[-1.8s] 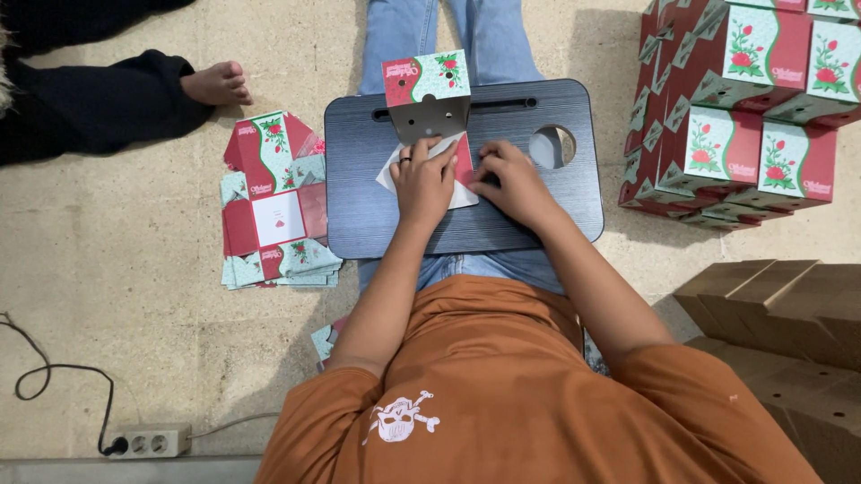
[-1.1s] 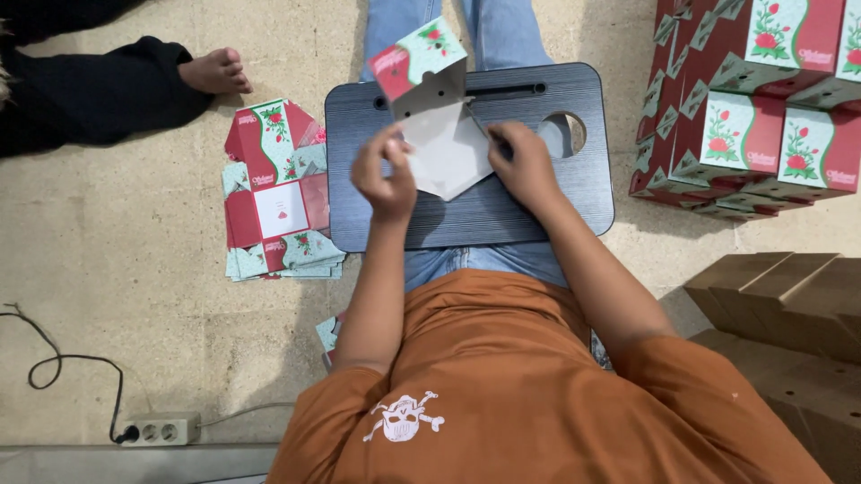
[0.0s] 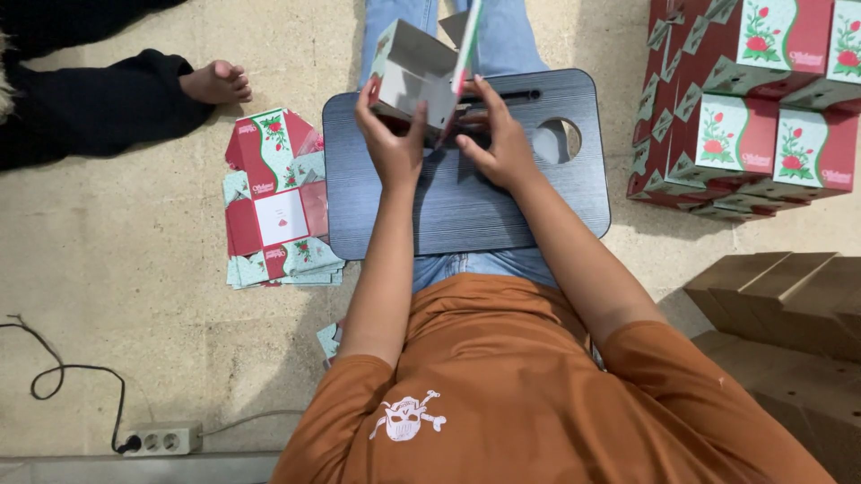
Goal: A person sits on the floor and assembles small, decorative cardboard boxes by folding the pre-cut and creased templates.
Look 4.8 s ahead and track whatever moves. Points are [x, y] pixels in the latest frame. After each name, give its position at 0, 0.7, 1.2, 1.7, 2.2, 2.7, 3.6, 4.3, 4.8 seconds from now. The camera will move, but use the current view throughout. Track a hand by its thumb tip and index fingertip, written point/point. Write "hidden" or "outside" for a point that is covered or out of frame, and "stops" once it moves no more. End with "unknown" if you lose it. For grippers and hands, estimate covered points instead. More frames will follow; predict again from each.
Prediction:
red and mint rose-print cardboard box: [424, 81] [448, 72] [449, 67] [458, 65] [461, 70] [456, 69] [462, 81] [466, 85] [465, 91]
left hand: [421, 102]/[370, 81] [447, 113]/[412, 80] [446, 116]/[422, 89] [450, 117]/[434, 88] [450, 117]/[440, 91] [451, 119]/[440, 93] [461, 122]/[418, 88] [462, 123]/[429, 90] [481, 146]/[451, 118]
right hand: [458, 135]/[477, 77] [477, 107]/[492, 65] [480, 104]/[478, 82] [488, 99]/[485, 83] [489, 98]/[486, 85] [483, 101]/[484, 79] [493, 118]/[501, 75] [502, 110]/[505, 76] [514, 111]/[505, 79]

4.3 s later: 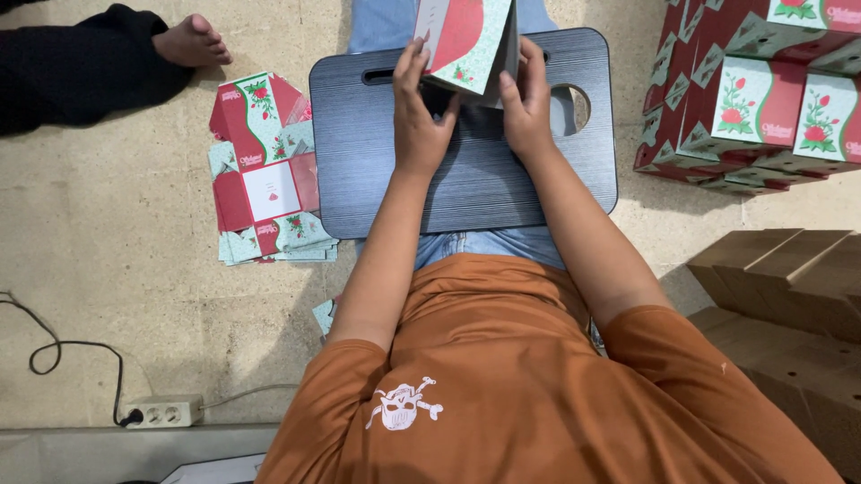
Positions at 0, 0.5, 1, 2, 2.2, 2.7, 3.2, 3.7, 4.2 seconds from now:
red and mint rose-print cardboard box: [465, 47] [464, 54] [457, 56] [460, 58] [426, 57] [439, 60] [447, 57] stops
left hand: [461, 91]/[425, 53] [481, 117]/[449, 85] [464, 98]/[416, 70] [470, 103]/[420, 48] [415, 89]/[391, 49] [456, 94]/[418, 57] [462, 91]/[425, 43] [450, 85]/[422, 42] [460, 90]/[427, 45]
right hand: [505, 76]/[509, 37] [519, 78]/[509, 40] [481, 81]/[491, 45] [498, 77]/[493, 43] [503, 89]/[486, 46] [469, 94]/[472, 67] [483, 82]/[481, 47] [496, 76]/[490, 46] [479, 92]/[475, 45]

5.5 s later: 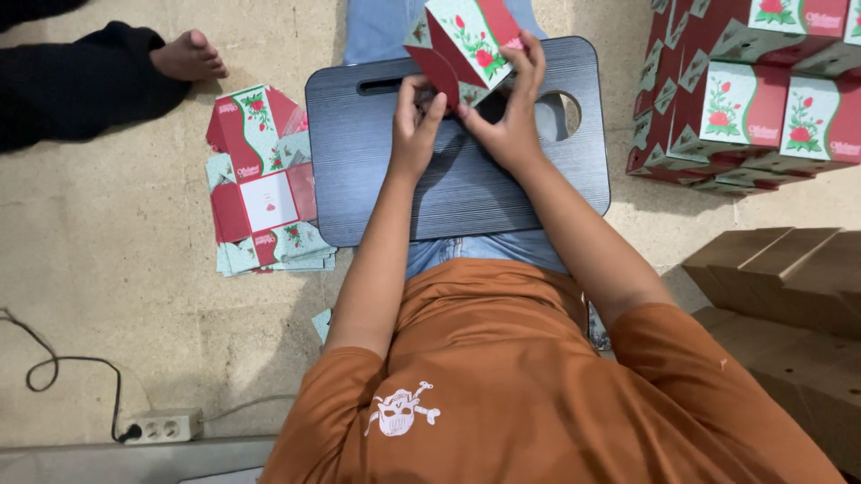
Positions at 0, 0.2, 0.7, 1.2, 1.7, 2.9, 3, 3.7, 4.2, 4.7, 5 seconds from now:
red and mint rose-print cardboard box: [464, 47] [557, 42] [780, 89] stops
dark wood-grain lap desk: [457, 145] [457, 145] [457, 145] [461, 140] [466, 144] [439, 114] [443, 113] [445, 125] [447, 127] [451, 138] [446, 138]
left hand: [443, 97]/[437, 82] [443, 96]/[445, 85] [447, 105]/[452, 102] [322, 155]/[292, 149] [339, 143]/[327, 145] [314, 133]/[315, 135] [316, 132]/[316, 135] [321, 139]/[303, 145] [306, 185]/[278, 173] [307, 202]/[304, 200] [317, 208]/[321, 213]
right hand: [460, 104]/[501, 52] [531, 103]/[582, 56] [711, 122]/[791, 100] [685, 142]/[713, 127] [588, 101]/[606, 103] [552, 58]/[573, 58] [552, 62]/[573, 62] [553, 73]/[571, 68] [555, 81]/[575, 39] [558, 109]/[582, 55] [559, 105]/[583, 55]

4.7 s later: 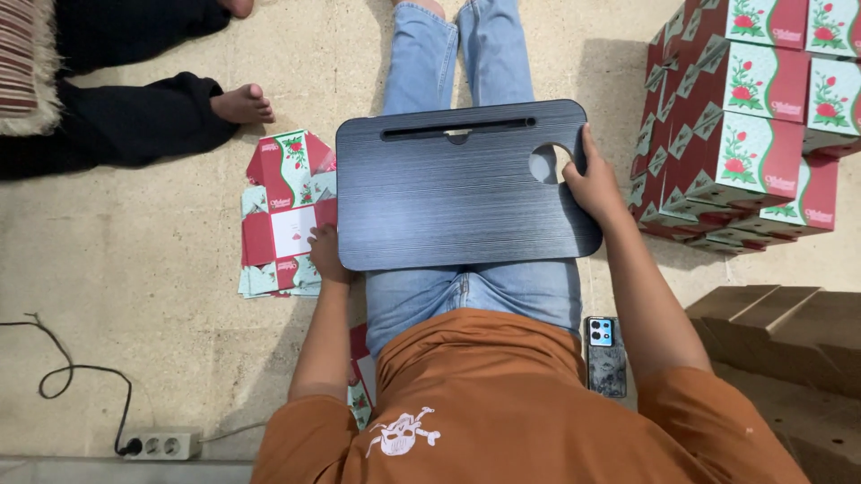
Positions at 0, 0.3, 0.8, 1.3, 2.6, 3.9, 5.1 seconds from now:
red and mint rose-print box template: [292, 227] [297, 228] [268, 191] [209, 140] [465, 137] [450, 151] [456, 152]
left hand: [329, 235]/[327, 233] [337, 241]/[340, 246] [266, 221]/[263, 216] [184, 172]/[172, 169] [471, 202]/[467, 177] [391, 174]/[388, 154] [381, 202]/[350, 170]
right hand: [562, 167]/[583, 124] [563, 164]/[584, 124] [563, 161]/[585, 125] [562, 161]/[585, 125] [518, 106]/[535, 81] [412, 231]/[414, 167] [448, 235]/[447, 209]

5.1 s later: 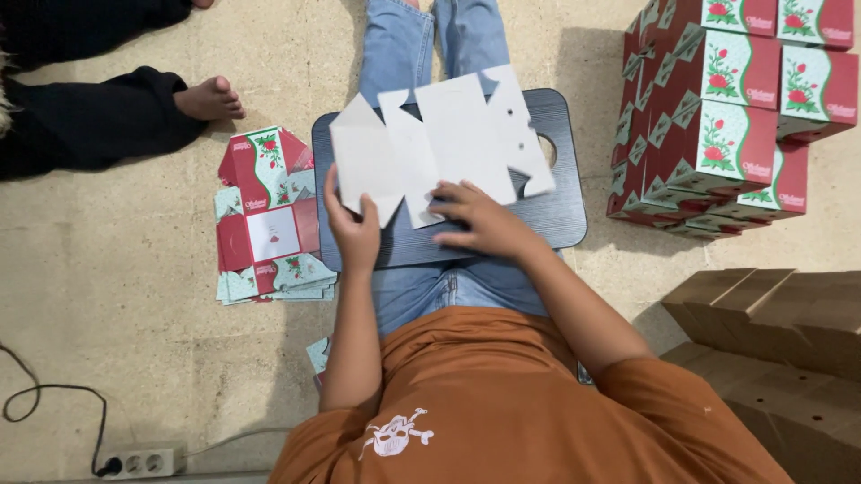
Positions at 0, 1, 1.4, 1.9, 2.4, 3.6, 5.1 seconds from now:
red and mint rose-print box template: [437, 148] [436, 170] [419, 176] [417, 173] stops
left hand: [362, 201]/[327, 169] [444, 165]/[446, 148] [455, 156]/[435, 115] [469, 165]/[470, 145] [468, 165]/[470, 144] [460, 159]/[468, 144] [462, 160]/[468, 144]
right hand: [432, 234]/[430, 207] [517, 145]/[538, 115] [474, 150]/[461, 142] [490, 140]/[488, 135] [485, 130]/[487, 125] [483, 140]/[482, 139] [487, 132]/[484, 131]

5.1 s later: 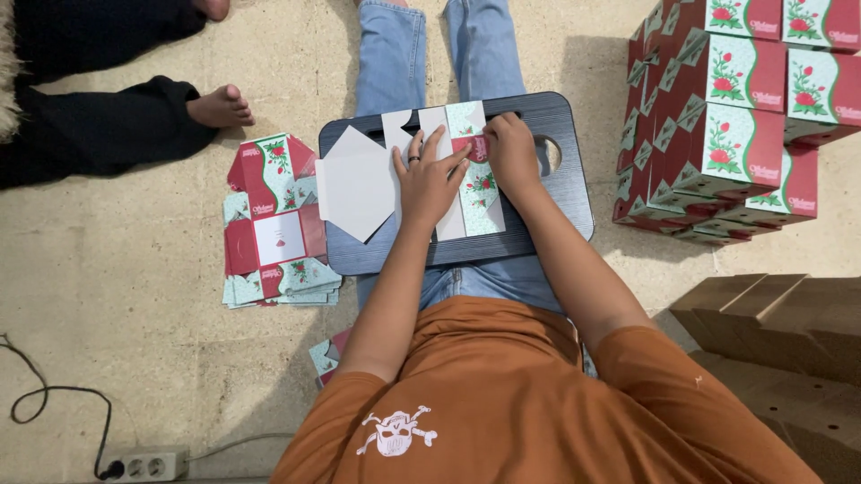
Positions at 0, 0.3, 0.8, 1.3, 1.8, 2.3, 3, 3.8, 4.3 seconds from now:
right hand: [491, 136]/[487, 135] [494, 161]/[491, 162] [495, 167]/[495, 171] [488, 141]/[491, 142] [492, 153]/[493, 155] [488, 135]/[485, 136] [482, 128]/[480, 132] [492, 149]/[494, 156] [488, 130]/[488, 133]

